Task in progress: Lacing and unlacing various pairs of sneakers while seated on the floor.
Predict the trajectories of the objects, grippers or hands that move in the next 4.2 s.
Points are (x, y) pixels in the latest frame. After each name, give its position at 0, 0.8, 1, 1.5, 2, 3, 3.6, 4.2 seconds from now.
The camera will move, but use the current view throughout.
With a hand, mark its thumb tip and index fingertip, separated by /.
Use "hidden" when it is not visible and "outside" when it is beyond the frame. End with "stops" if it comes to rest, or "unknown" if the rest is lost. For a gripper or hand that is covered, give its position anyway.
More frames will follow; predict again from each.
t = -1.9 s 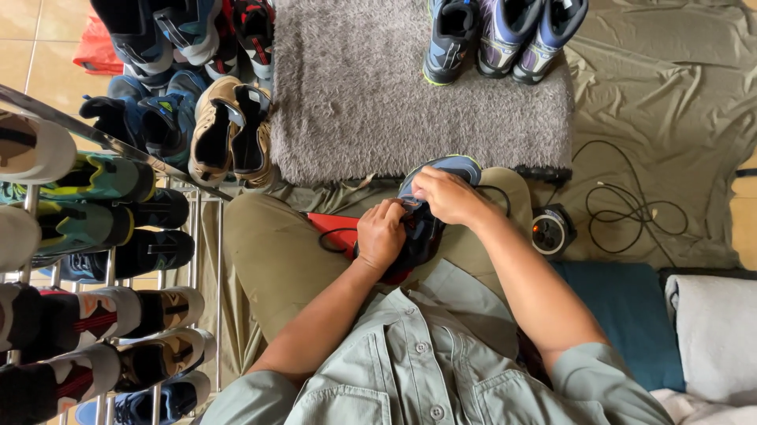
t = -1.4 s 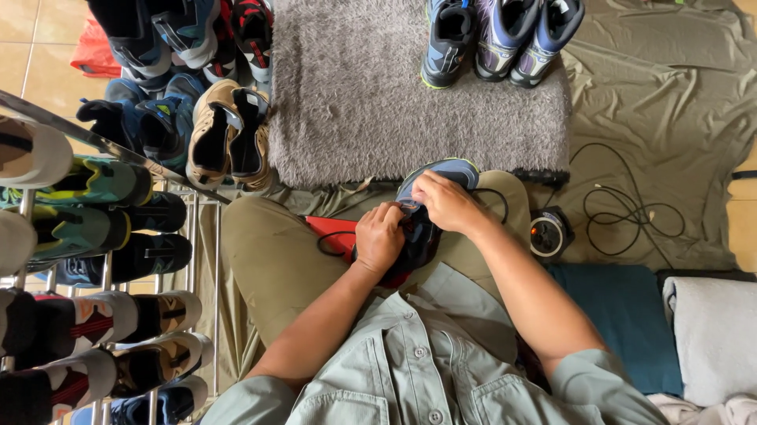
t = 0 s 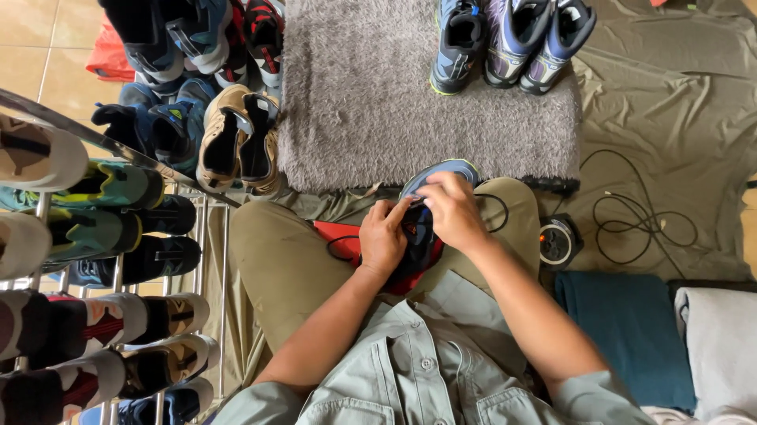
blue-grey and black sneaker: (423, 220) (398, 204) (399, 209) (400, 211) (396, 216) (398, 208) (390, 203) (397, 199)
black shoelace: (416, 201) (489, 213) (488, 214) (398, 186) (394, 179) (406, 191) stops
left hand: (398, 218)/(411, 198) (373, 204)/(379, 192) (374, 203)/(378, 191) (375, 227)/(366, 212) (425, 183)/(410, 173) (418, 211)/(419, 194) (398, 217)/(379, 185) (417, 220)/(397, 191)
right hand: (423, 199)/(418, 195) (679, 229)/(679, 229) (615, 228)/(609, 221) (416, 219)/(431, 209) (413, 225)/(427, 211) (439, 209)/(432, 205) (419, 201)/(417, 196) (416, 196)/(415, 198)

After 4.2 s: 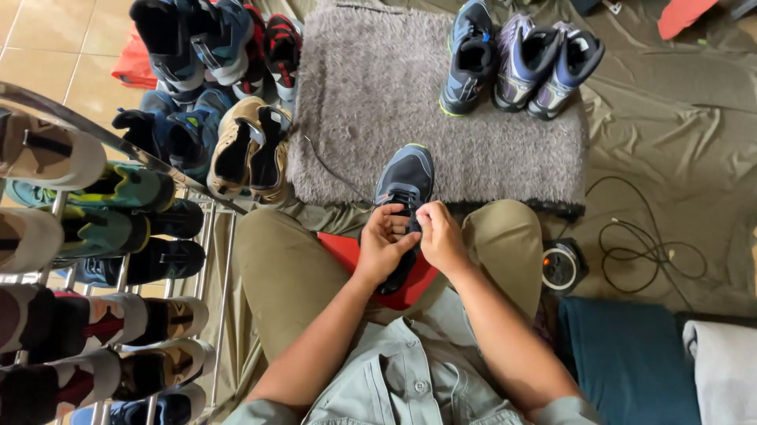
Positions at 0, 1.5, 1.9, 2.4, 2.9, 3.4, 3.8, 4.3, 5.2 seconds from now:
blue-grey and black sneaker: (401, 216) (394, 242) (396, 246) (401, 246) (409, 237) (425, 236) stops
black shoelace: (410, 210) (350, 220) (359, 220) (396, 218) (404, 213) (499, 245) (521, 254) (449, 227) (421, 228)
left hand: (420, 238)/(401, 208) (214, 233)/(193, 234) (327, 224)/(307, 211) (385, 243)/(377, 230) (386, 231)/(392, 219) (406, 247)/(423, 224) (407, 246)/(423, 223) (409, 250)/(411, 242) (408, 247)/(408, 239)
right hand: (419, 214)/(419, 216) (414, 239)/(424, 238) (412, 248)/(422, 247) (415, 250)/(426, 249) (414, 223)/(418, 224) (621, 227)/(636, 228) (686, 231)/(684, 225) (456, 220)/(453, 220) (420, 229)/(423, 229)

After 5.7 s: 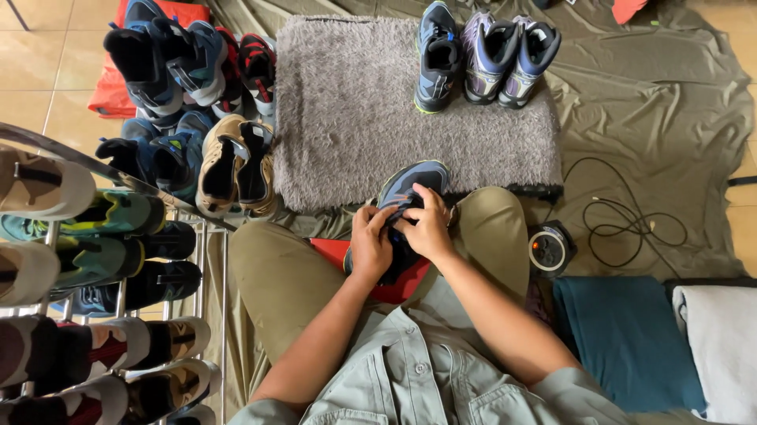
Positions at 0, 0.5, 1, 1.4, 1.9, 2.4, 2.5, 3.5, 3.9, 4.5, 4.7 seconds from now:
black shoelace: (400, 207) (398, 209) (387, 204) (425, 221) (453, 212) (409, 202) (425, 195) (402, 215) (405, 210) (438, 223) (404, 212)
left hand: (386, 229)/(396, 208) (382, 231)/(389, 220) (372, 226)/(372, 218) (366, 227)/(368, 222) (385, 221)/(365, 215) (388, 190)/(386, 181) (415, 199)/(419, 189) (408, 226)/(402, 234) (410, 229)/(405, 231) (385, 228)/(376, 223) (383, 229)/(378, 225)
right hand: (393, 223)/(401, 218) (398, 221)/(400, 225) (380, 218)/(383, 215) (523, 217)/(514, 224) (533, 194)/(531, 197) (463, 185)/(459, 181) (445, 191)/(443, 187) (415, 232)/(418, 223) (416, 222)/(414, 219) (520, 210)/(519, 210) (412, 220)/(417, 212)

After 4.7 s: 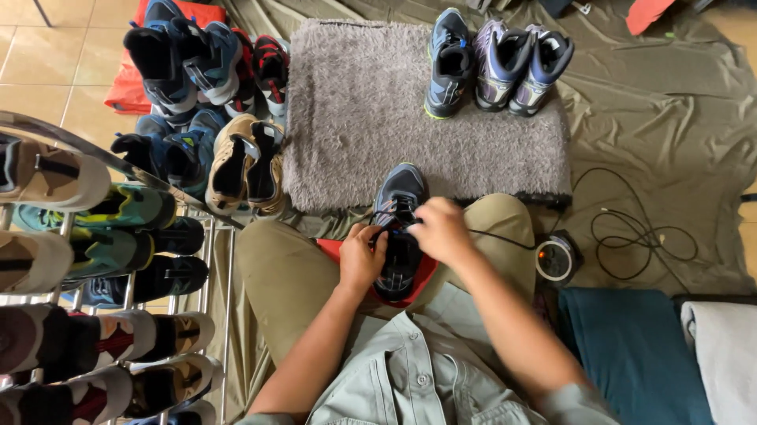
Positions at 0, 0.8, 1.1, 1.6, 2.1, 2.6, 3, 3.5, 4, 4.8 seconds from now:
black shoelace: (408, 218) (450, 218) (397, 227) (392, 228) (373, 232) (402, 218) (402, 218) (402, 218) (422, 240) (418, 222)
left hand: (387, 236)/(382, 232) (380, 235)/(381, 233) (383, 234)/(382, 230) (381, 234)/(381, 232) (236, 180)/(239, 179) (397, 253)/(395, 225) (391, 252)/(382, 234) (401, 256)/(394, 232) (400, 247)/(401, 227) (398, 243)/(400, 222)
right hand: (415, 227)/(421, 219) (550, 165)/(549, 157) (394, 232)/(398, 236) (385, 240)/(392, 239) (396, 260)/(403, 244) (407, 247)/(415, 246) (411, 247)/(418, 237) (405, 249)/(417, 244) (435, 258)/(428, 244) (426, 223)/(425, 219)

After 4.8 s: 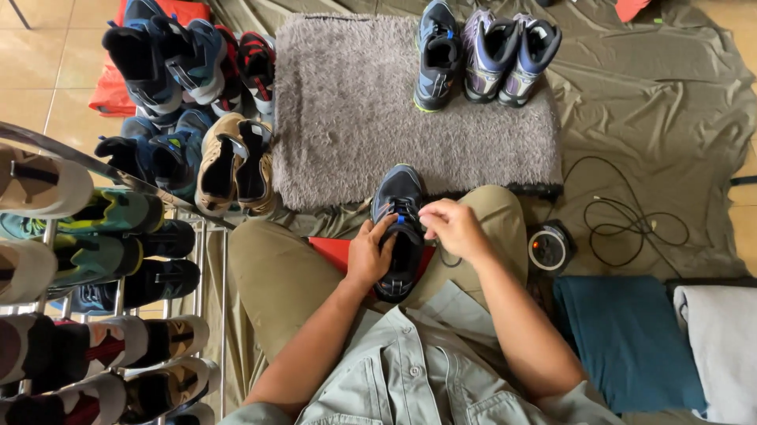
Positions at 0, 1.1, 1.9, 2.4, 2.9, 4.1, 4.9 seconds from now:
black shoelace: (415, 216) (386, 206) (381, 231) (390, 213) (399, 213) (385, 217) (404, 205)
left hand: (396, 238)/(397, 217) (407, 245)/(386, 224) (368, 226)/(365, 213) (385, 215)/(387, 215) (393, 217)/(388, 219) (348, 229)/(351, 221) (401, 234)/(399, 214)
right hand: (423, 217)/(422, 213) (351, 185)/(342, 158) (380, 271)/(376, 261) (396, 210)/(394, 205) (411, 220)/(410, 217) (427, 239)/(420, 226) (417, 234)/(422, 223)

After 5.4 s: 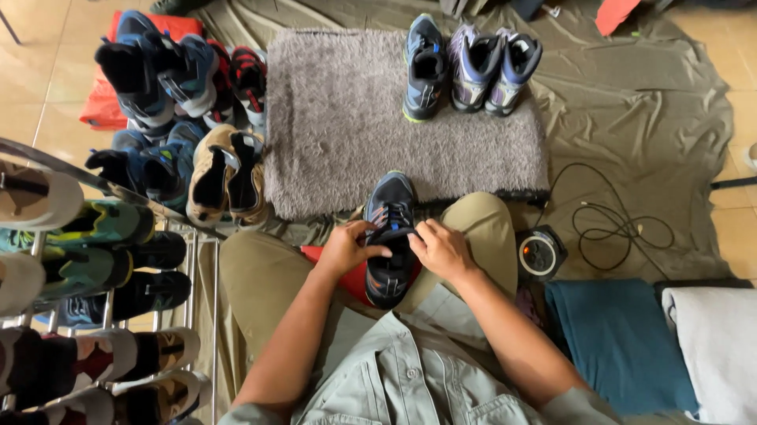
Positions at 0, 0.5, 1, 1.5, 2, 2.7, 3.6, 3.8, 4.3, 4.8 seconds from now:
blue-grey and black sneaker: (389, 240) (395, 243) (395, 238) (396, 234) (399, 240) (402, 235) (404, 244) (385, 245) (381, 244) (372, 236)
left hand: (388, 259)/(375, 232) (404, 231)/(409, 224) (402, 226)/(408, 220) (389, 220)/(398, 213) (391, 230)/(398, 224) (378, 248)/(371, 227) (388, 235)/(382, 219) (369, 229)/(367, 221) (363, 248)/(359, 227) (354, 249)/(347, 233)
right hand: (410, 237)/(422, 237) (411, 240)/(425, 238) (401, 249)/(406, 257) (391, 266)/(391, 268) (416, 237)/(415, 227) (405, 231)/(408, 227) (415, 243)/(422, 237) (389, 240)/(398, 240) (393, 250)/(391, 235) (380, 240)/(388, 227)

